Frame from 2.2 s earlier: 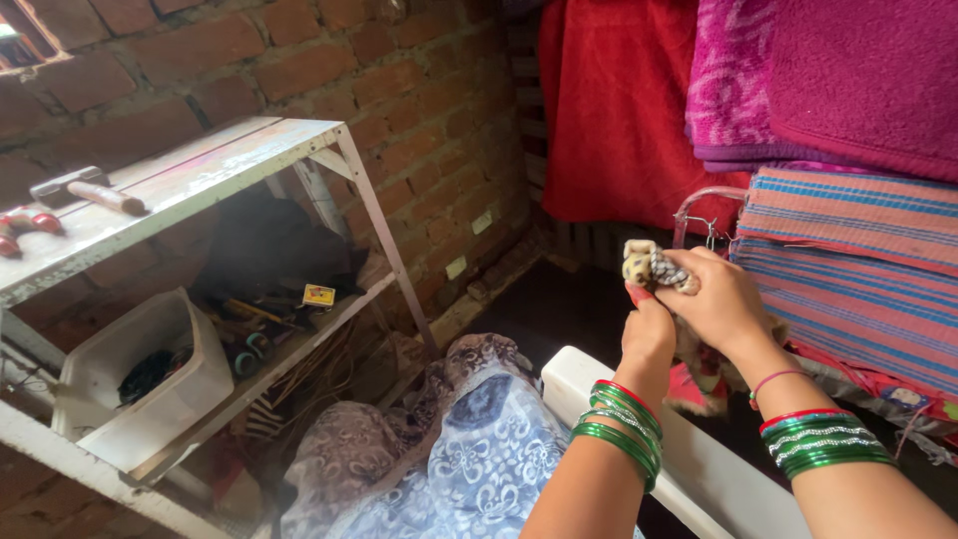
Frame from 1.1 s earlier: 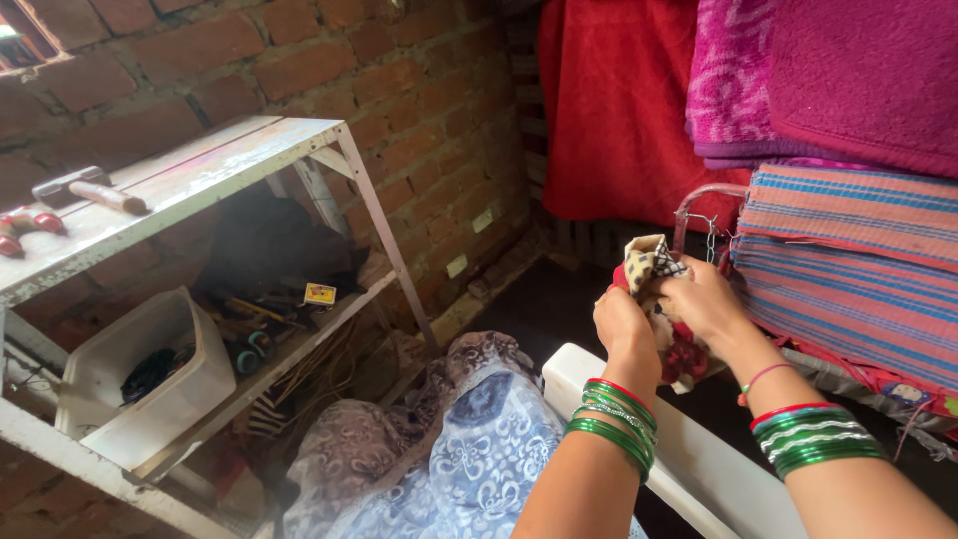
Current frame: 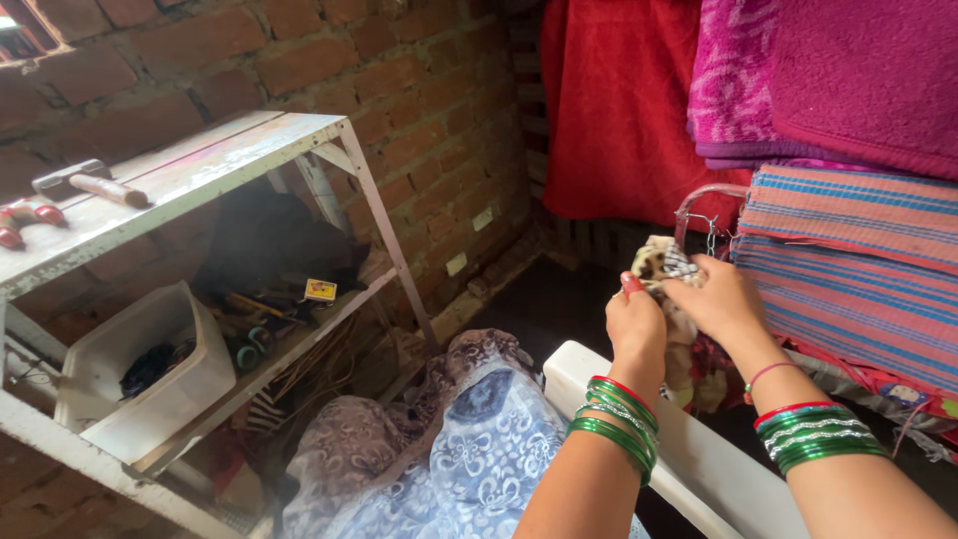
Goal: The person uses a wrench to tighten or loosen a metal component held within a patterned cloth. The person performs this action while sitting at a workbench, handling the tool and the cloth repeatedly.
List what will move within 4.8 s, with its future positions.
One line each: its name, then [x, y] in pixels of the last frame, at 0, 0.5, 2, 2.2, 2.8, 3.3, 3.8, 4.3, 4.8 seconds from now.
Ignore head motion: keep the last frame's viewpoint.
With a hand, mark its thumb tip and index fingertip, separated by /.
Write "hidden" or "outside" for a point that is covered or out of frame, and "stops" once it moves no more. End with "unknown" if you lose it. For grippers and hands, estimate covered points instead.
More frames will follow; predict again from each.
right hand: [666, 284]/[688, 271] [668, 288]/[675, 283] [675, 285]/[697, 273] [675, 290]/[697, 278] [683, 295]/[714, 278] [657, 293]/[659, 284] [686, 290]/[713, 268] [666, 292]/[676, 286] [681, 297]/[701, 292]

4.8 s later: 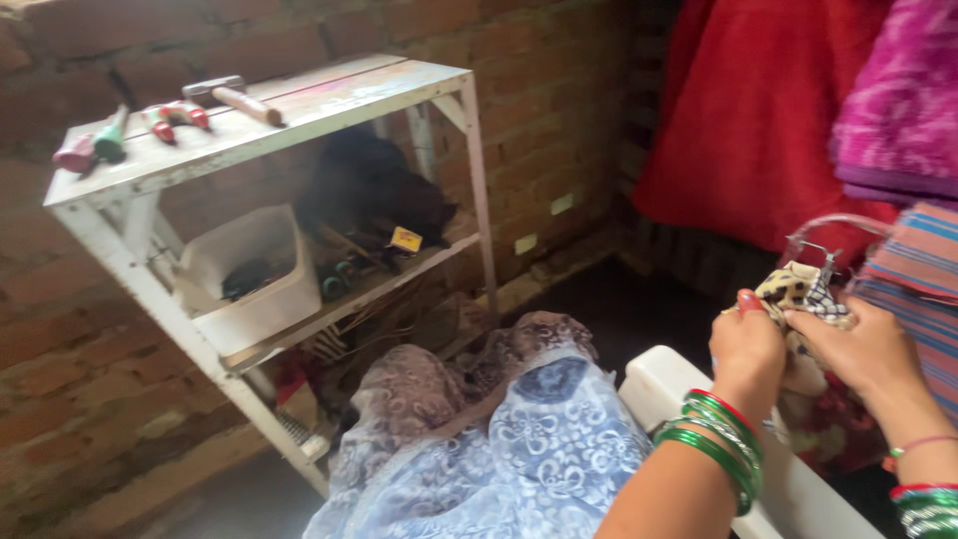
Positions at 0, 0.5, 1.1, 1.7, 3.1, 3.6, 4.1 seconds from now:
cream and red patterned cloth: [801, 329] [788, 321] [786, 316] [838, 351] [813, 354] [784, 326] [788, 333]
left hand: [747, 290]/[764, 313] [737, 292]/[754, 311] [735, 292]/[751, 314] [757, 295]/[784, 327] [750, 293]/[769, 320] [733, 291]/[751, 314] [734, 286]/[752, 308]
right hand: [793, 319]/[815, 319] [777, 314]/[790, 300] [776, 314]/[796, 298] [844, 324]/[872, 321] [814, 326]/[848, 322] [772, 314]/[796, 307] [776, 314]/[801, 311]

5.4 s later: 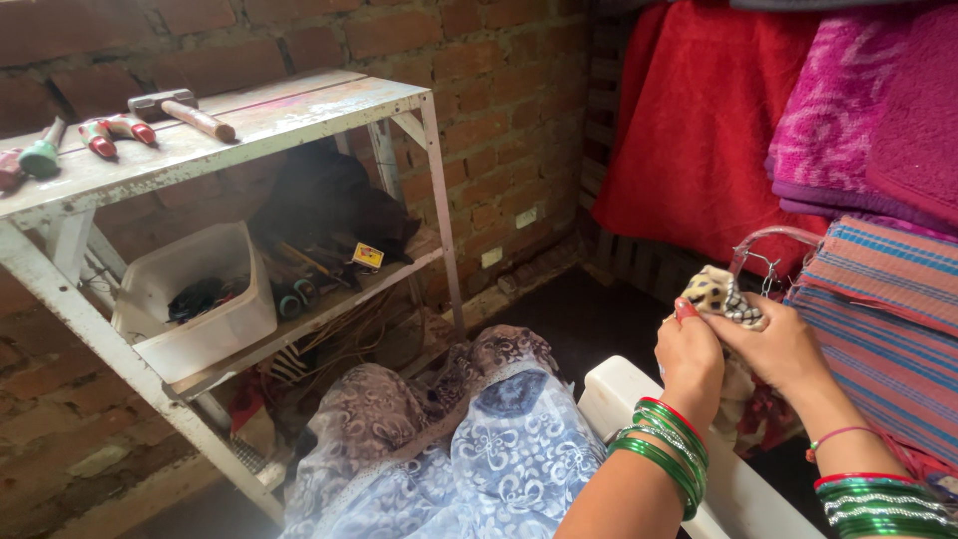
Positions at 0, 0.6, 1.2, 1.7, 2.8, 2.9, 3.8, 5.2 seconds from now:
cream and red patterned cloth: [728, 329] [747, 342] [758, 350] [744, 343] [768, 362] [761, 358] [762, 318] [739, 331]
left hand: [679, 299]/[696, 314] [701, 300]/[712, 318] [702, 300]/[719, 321] [699, 299]/[711, 318] [710, 297]/[714, 310] [700, 301]/[706, 303] [704, 312]/[706, 319] [737, 349]/[724, 356]
right hand: [710, 320]/[722, 306] [733, 323]/[755, 320] [750, 324]/[778, 324] [727, 323]/[746, 321] [765, 322]/[766, 330] [754, 321]/[750, 328] [770, 295]/[791, 299] [727, 336]/[735, 336]

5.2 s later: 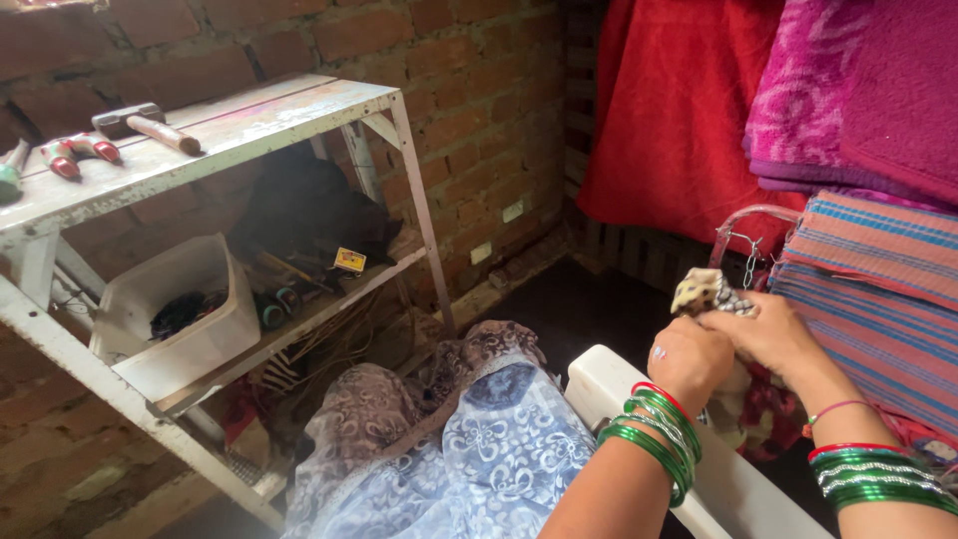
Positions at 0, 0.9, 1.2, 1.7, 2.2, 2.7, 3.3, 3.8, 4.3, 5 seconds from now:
cream and red patterned cloth: [716, 314] [725, 314] [733, 315] [736, 316] [710, 309] [751, 326] [760, 333] [745, 309] [767, 338] [757, 332]
left hand: [713, 332]/[701, 340] [722, 342]/[713, 352] [726, 342]/[719, 349] [728, 341]/[723, 347] [709, 334]/[701, 345] [722, 346]/[721, 338] [721, 346]/[723, 324] [719, 333]/[708, 307] [725, 358]/[732, 337] [722, 349]/[725, 321]
right hand: [704, 320]/[713, 319] [717, 316]/[732, 316] [726, 315]/[744, 315] [729, 312]/[752, 309] [701, 318]/[708, 305] [745, 304]/[774, 303] [752, 293]/[754, 294] [755, 271]/[747, 278] [784, 284]/[775, 288] [759, 285]/[756, 294]

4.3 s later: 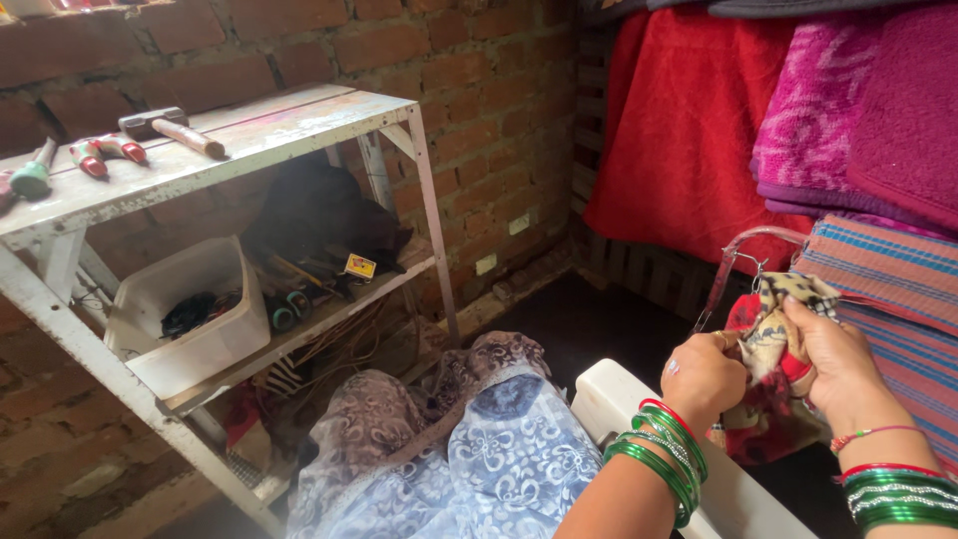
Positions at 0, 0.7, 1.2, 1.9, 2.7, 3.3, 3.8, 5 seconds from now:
cream and red patterned cloth: [771, 352] [762, 346] [760, 341] [748, 331] [769, 348] [758, 339] [744, 332] [744, 327]
left hand: [730, 370]/[738, 350] [728, 361]/[731, 334] [729, 364]/[733, 339] [723, 353]/[725, 327] [735, 369]/[741, 339] [729, 361]/[736, 336] [731, 360]/[730, 345] [721, 349]/[717, 340]
right hand: [788, 300]/[780, 304] [764, 299]/[761, 308] [761, 301]/[759, 305] [748, 295]/[745, 314] [771, 299]/[766, 314] [760, 297]/[763, 318] [735, 304]/[741, 325] [729, 310]/[733, 325]

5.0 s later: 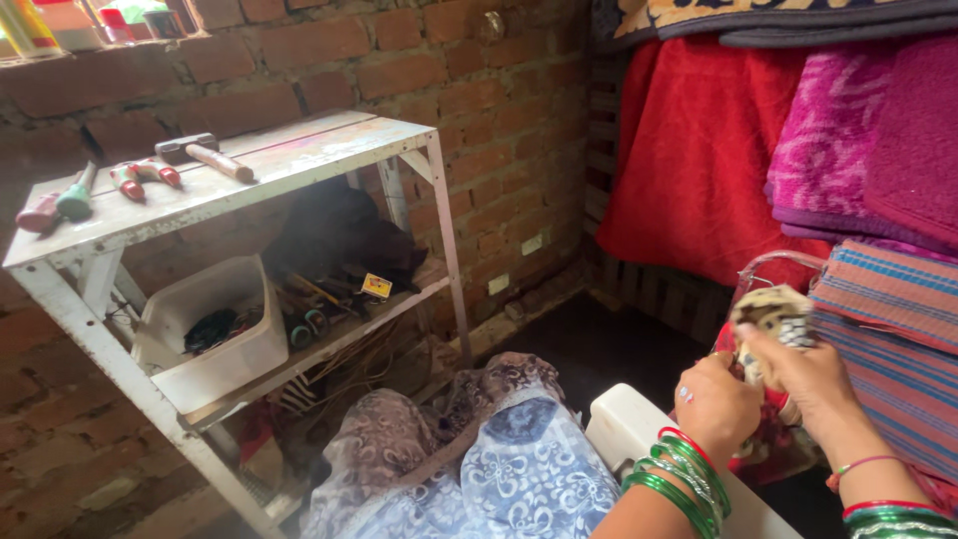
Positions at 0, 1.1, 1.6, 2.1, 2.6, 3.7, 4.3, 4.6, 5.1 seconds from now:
cream and red patterned cloth: [766, 350] [788, 369] [774, 357] [766, 348] [787, 353] [783, 343] [771, 328] [798, 354] [768, 338]
left hand: [742, 374]/[738, 364] [753, 382]/[752, 362] [741, 373]/[745, 361] [742, 367]/[734, 356] [737, 360]/[738, 337] [756, 383]/[757, 374] [752, 373]/[754, 357] [745, 375]/[755, 357] [743, 366]/[742, 345]
right hand: [750, 332]/[755, 347] [778, 327]/[780, 336] [754, 328]/[763, 338] [749, 322]/[756, 340] [793, 308]/[781, 314] [761, 335]/[792, 349] [748, 332]/[799, 334] [801, 309]/[801, 320] [754, 322]/[785, 342]

